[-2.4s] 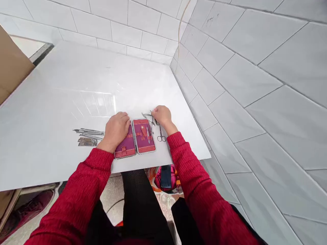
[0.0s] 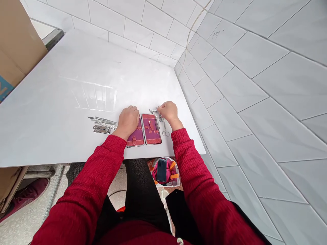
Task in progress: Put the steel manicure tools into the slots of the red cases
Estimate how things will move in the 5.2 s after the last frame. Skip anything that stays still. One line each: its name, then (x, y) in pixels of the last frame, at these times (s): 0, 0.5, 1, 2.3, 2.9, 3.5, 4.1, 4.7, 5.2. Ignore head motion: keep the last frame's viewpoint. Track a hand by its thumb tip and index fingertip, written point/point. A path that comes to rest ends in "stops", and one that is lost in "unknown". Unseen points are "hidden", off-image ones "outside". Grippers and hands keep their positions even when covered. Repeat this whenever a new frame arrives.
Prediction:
short steel tweezers: (158, 111) (164, 114) (160, 119) (159, 119) (161, 119) (159, 119) (159, 120) (162, 124) (162, 124)
right hand: (160, 110)/(159, 114) (165, 112)/(166, 114) (159, 115)/(163, 122) (158, 112)/(159, 116) (160, 115)/(162, 119) (159, 115)/(160, 120) (158, 114)/(159, 116) stops

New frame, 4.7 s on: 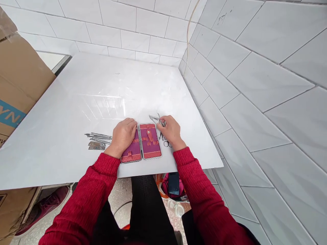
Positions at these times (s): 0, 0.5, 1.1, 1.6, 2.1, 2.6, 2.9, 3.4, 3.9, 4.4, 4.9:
small steel scissors: (167, 143) (167, 143) (167, 143) (170, 131) (169, 121) (179, 141) (177, 131) (171, 125) (164, 128) stops
left hand: (135, 125)/(138, 129) (135, 126)/(137, 131) (135, 125)/(137, 130) (135, 125)/(137, 130) (135, 125)/(137, 129) (135, 125)/(138, 128) (135, 125)/(138, 128) (135, 128)/(140, 129) (124, 175)/(133, 166) (93, 162)/(100, 153) (97, 161)/(103, 150)
right hand: (159, 124)/(159, 122) (163, 124)/(161, 122) (162, 130)/(169, 119) (171, 131)/(169, 126) (166, 120)/(167, 120) (176, 144)/(176, 141) (180, 133)/(175, 131) (174, 126)/(170, 124) (166, 131)/(162, 130) (119, 149)/(117, 151) (108, 139)/(105, 143)

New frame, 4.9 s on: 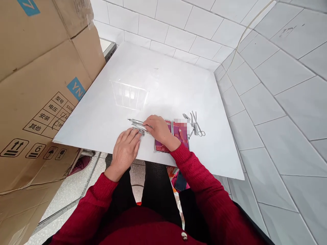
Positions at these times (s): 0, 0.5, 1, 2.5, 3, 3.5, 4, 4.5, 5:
thin steel pick: hidden hidden hidden hidden hidden hidden hidden (140, 120) (154, 117)
right hand: (145, 126)/(142, 128) (145, 126)/(143, 128) (144, 127)/(144, 131) (144, 126)/(145, 131) (144, 126)/(145, 130) (146, 125)/(146, 129) (143, 125)/(146, 130) (143, 124)/(144, 128) (156, 120)/(157, 122)

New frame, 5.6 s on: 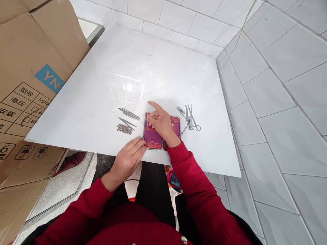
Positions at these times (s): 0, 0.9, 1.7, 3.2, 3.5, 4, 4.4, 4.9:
thin steel pick: (148, 116) (147, 121) (147, 124) (145, 127) stops
right hand: (149, 118)/(146, 105) (149, 118)/(145, 114) (152, 119)/(147, 117) (149, 130)/(144, 124) (134, 126)/(133, 126) (133, 121)/(135, 125) stops

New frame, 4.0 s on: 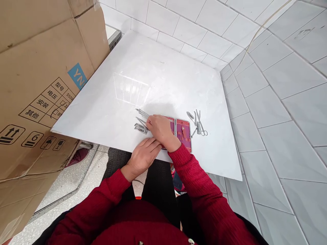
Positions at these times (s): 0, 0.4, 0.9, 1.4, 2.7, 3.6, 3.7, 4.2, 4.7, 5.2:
right hand: (149, 121)/(149, 125) (150, 123)/(149, 125) (150, 121)/(150, 124) (145, 124)/(146, 127) (156, 122)/(155, 127) (172, 119)/(167, 116) (172, 119)/(167, 117) (168, 123)/(166, 118) (166, 124)/(163, 121) (146, 121)/(147, 127)

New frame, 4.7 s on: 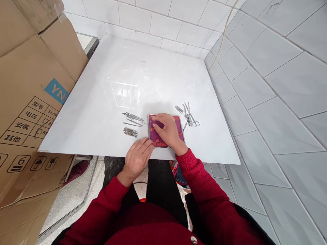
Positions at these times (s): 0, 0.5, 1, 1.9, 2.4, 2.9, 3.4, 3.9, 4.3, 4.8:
flat steel cuticle pusher: (132, 125) (132, 125) (132, 125) (131, 122) (131, 121) (142, 117) (151, 119) (151, 121) (151, 124) (151, 126)
right hand: (154, 124)/(151, 120) (134, 124)/(136, 130) (137, 124)/(135, 126) (134, 121)/(136, 126) (137, 122)/(135, 125) (144, 120)/(141, 116) (153, 118)/(149, 110) (152, 117)/(149, 113) (154, 117)/(150, 117) (154, 119)/(149, 119)

